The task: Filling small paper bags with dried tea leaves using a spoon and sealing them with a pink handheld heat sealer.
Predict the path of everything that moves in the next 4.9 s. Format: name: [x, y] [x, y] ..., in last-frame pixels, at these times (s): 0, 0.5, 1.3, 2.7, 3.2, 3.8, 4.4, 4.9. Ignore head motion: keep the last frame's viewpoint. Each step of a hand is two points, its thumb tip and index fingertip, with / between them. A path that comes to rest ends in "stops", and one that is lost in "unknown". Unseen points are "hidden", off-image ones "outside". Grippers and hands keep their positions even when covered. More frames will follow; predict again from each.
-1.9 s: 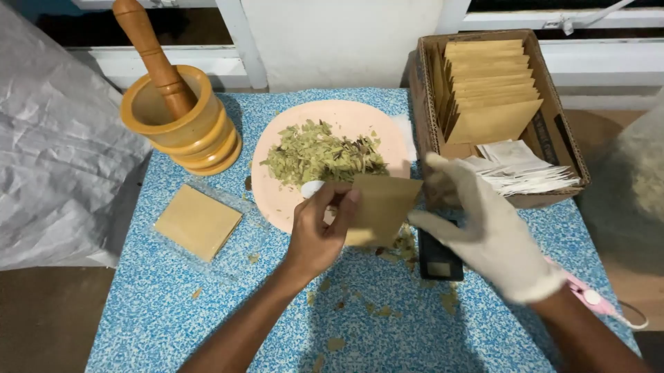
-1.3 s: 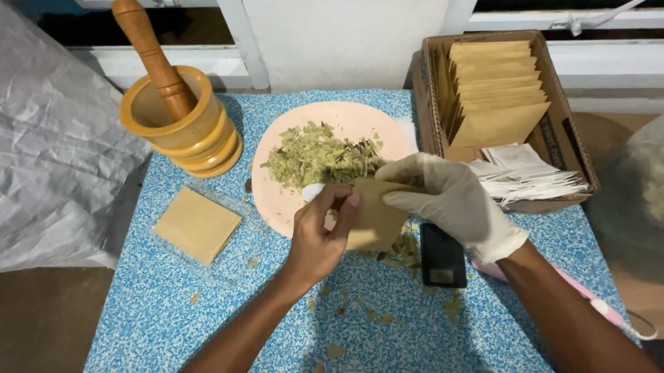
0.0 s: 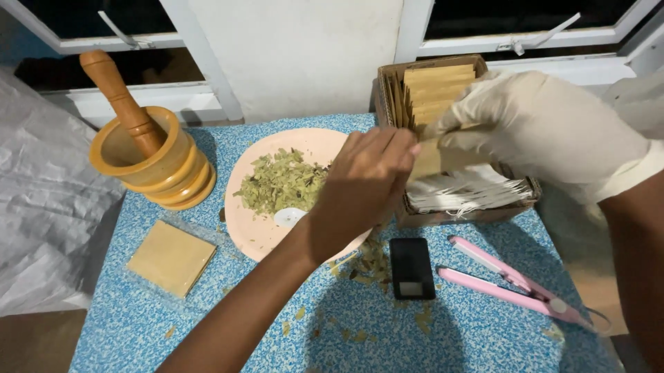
brown paper envelope: [444, 155] [460, 144] [445, 150] [459, 142] stops
left hand: [410, 146]/[414, 148] [432, 132]/[430, 133] [430, 130]/[428, 134] [438, 129]/[446, 130] [439, 129]/[445, 132] [435, 134]/[446, 128] [442, 145]/[462, 120] [469, 150]/[472, 121]
right hand: [454, 146]/[435, 136] [472, 131]/[465, 119] [470, 135]/[464, 127] [449, 170]/[450, 163] [453, 171]/[452, 167] [460, 179]/[461, 176] [464, 173]/[473, 170] [481, 172]/[479, 174]

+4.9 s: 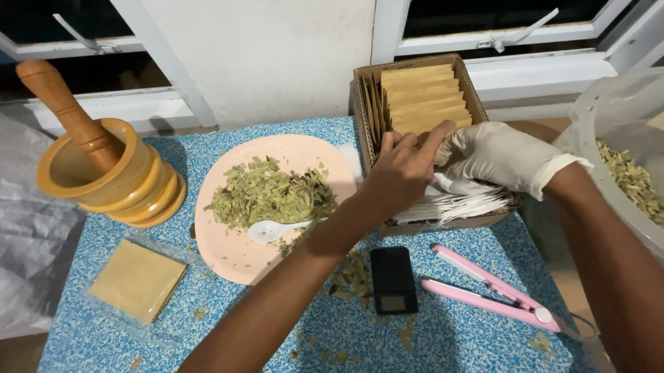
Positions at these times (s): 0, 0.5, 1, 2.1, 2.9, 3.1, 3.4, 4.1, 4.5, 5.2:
white paper tea bag: [452, 183] [442, 177] [417, 168] [335, 200] [312, 259] [307, 242] [304, 238] [306, 254] [314, 252] [318, 252]
left hand: [447, 156]/[448, 126] [428, 152]/[438, 153] [409, 155]/[412, 140] [344, 214]/[327, 160] [320, 283]/[320, 259] [311, 272]/[308, 241] [297, 253]/[298, 249] [291, 248]/[279, 262] [299, 253]/[292, 260] [300, 255]/[296, 257]
right hand: [459, 180]/[457, 182] [454, 180]/[453, 181] [427, 174]/[431, 157] [330, 186]/[349, 203] [326, 261]/[318, 224] [312, 276]/[312, 227] [311, 270]/[306, 251] [303, 272]/[291, 256] [313, 275]/[297, 258] [319, 283]/[307, 266]

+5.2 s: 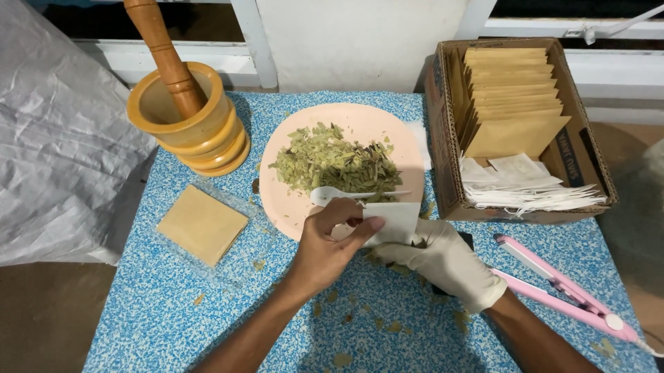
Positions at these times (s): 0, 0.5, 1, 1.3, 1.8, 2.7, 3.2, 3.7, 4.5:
white paper tea bag: [391, 223] [394, 218] [391, 224] [391, 221] [395, 224] [381, 211] [382, 216] [391, 220] [390, 231]
left hand: [377, 222]/[370, 224] [386, 227]/[376, 234] [386, 228]/[374, 234] [384, 228]/[377, 229] [384, 232]/[377, 232] [381, 227]/[369, 232] [388, 228]/[372, 235] [381, 230]/[373, 228] [364, 211]/[358, 179]
right hand: [386, 253]/[374, 235] [382, 248]/[376, 240] [379, 248]/[377, 234] [375, 245]/[377, 235] [365, 242]/[369, 230] [377, 241]/[387, 250] [376, 241]/[384, 233] [373, 242]/[380, 228] [382, 249]/[379, 226]

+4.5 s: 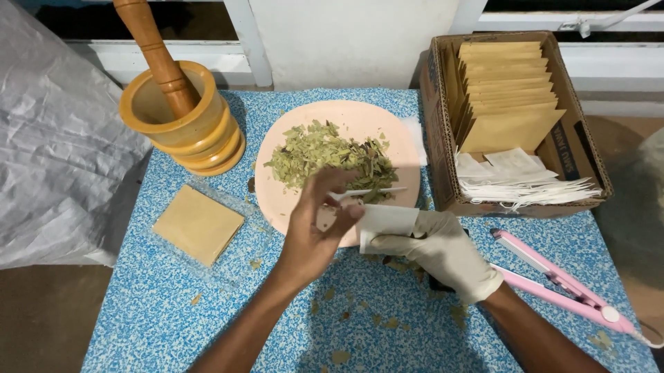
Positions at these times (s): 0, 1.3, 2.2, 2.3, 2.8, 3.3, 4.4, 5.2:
white paper tea bag: [387, 227] [381, 235] [407, 239] [406, 238] [398, 249] [398, 240] [396, 231] [401, 222]
left hand: [361, 208]/[354, 176] [369, 217]/[377, 213] [383, 238]/[389, 235] [383, 238]/[389, 235] [391, 238]/[374, 189] [386, 237]/[386, 222] [383, 232]/[382, 223] [373, 223]/[375, 209]
right hand: [379, 245]/[376, 222] [385, 227]/[385, 214] [407, 211]/[411, 201] [406, 213]/[410, 203] [395, 222]/[402, 221] [397, 221]/[397, 216] [402, 219]/[403, 210] [525, 286]/[485, 271]

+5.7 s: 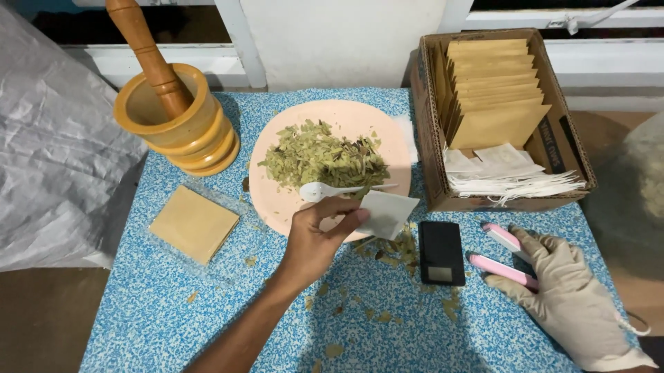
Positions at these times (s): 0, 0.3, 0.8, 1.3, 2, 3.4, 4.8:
white paper tea bag: [387, 214] [385, 213] [389, 217] [386, 230] [388, 240] [389, 244] [392, 245]
pink handheld heat sealer: [521, 265] [512, 262] [413, 229] [400, 213] [417, 216] stops
left hand: [361, 215]/[364, 205] [362, 214]/[366, 203] [364, 223]/[368, 210] [374, 230]/[377, 227] [375, 237]/[377, 234] stops
right hand: [495, 286]/[515, 226] [501, 277]/[503, 224] [418, 250]/[431, 189] [398, 239]/[409, 201] [392, 246]/[415, 213] [398, 234]/[422, 228] [398, 229]/[422, 228]

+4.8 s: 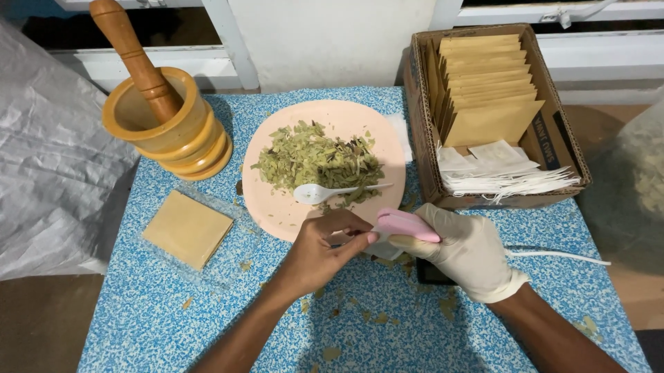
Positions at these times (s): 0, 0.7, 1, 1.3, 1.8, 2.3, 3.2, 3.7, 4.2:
right hand: [392, 230]/[416, 229] [398, 232]/[423, 229] [396, 231]/[420, 229] [397, 232]/[420, 229] [398, 233]/[421, 231] [397, 232]/[420, 230] [397, 235]/[421, 233] [400, 245]/[417, 229] [401, 246]/[420, 226]

